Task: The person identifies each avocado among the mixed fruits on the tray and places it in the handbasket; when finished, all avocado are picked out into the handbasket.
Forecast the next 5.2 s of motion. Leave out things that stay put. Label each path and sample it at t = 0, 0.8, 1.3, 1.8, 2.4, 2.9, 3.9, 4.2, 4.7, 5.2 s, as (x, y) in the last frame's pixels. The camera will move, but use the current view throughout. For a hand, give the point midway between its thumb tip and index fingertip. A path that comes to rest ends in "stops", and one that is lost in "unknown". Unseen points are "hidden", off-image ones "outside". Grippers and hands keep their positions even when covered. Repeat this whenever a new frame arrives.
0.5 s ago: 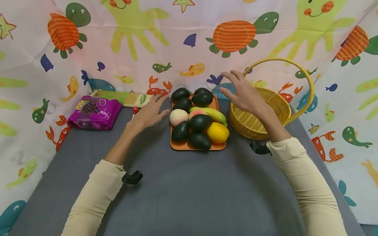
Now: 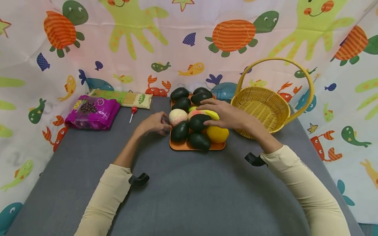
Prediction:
dark green avocado: (200, 122) (200, 123) (206, 113) (234, 86) (259, 90) (256, 100) (252, 100) stops
right hand: (202, 117) (198, 127) (205, 116) (233, 89) (256, 91) (258, 100) (225, 103) (205, 121) (198, 139) (198, 142)

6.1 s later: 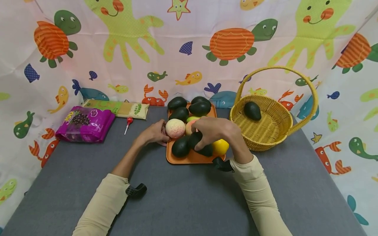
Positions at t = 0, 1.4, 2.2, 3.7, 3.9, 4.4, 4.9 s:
dark green avocado: (201, 144) (275, 99) (265, 111) (266, 118) stops
right hand: (196, 142) (273, 98) (268, 113) (192, 140) (185, 149) (179, 154) (182, 151)

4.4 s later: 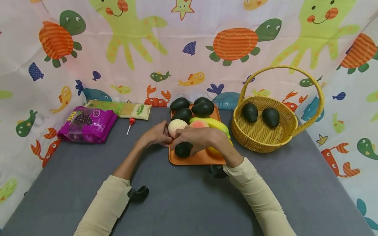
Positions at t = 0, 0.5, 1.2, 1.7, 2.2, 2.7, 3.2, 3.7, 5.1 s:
dark green avocado: (184, 148) (185, 149) (201, 120) (256, 102) (265, 119) (265, 120) stops
right hand: (182, 154) (185, 151) (202, 122) (254, 102) (264, 116) (265, 115) (257, 98) (215, 87) (203, 105)

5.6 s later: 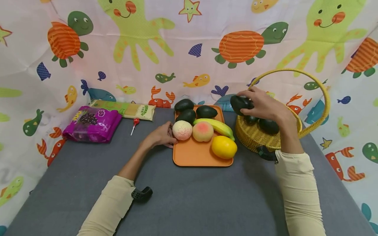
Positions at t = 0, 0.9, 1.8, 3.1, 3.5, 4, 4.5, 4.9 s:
dark green avocado: (241, 104) (248, 123) stops
dark green avocado: (207, 112) (207, 112) (207, 112) (207, 112) (207, 112) (208, 100) (235, 95) (277, 105)
right hand: (239, 104) (244, 119) (247, 110) (203, 109) (205, 114) (206, 103) (232, 96) (273, 105)

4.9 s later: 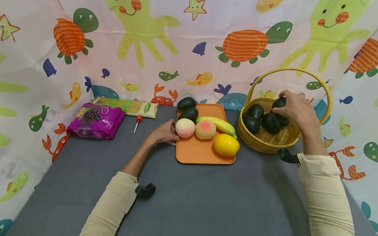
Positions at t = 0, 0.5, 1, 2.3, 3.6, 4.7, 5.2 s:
dark green avocado: (280, 104) (286, 133) hidden (282, 134) stops
dark green avocado: (187, 103) (187, 103) (187, 103) (187, 103) (183, 106) (199, 99) (234, 104)
right hand: (276, 104) (285, 127) unknown

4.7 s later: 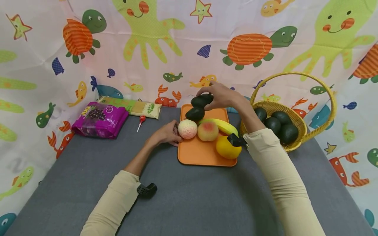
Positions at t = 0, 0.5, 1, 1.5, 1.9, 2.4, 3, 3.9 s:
dark green avocado: (202, 100) (237, 107) (264, 134) (263, 137) stops
right hand: (203, 104) (236, 108) (256, 128) (255, 131) (255, 127) (247, 119) (212, 102) (195, 112)

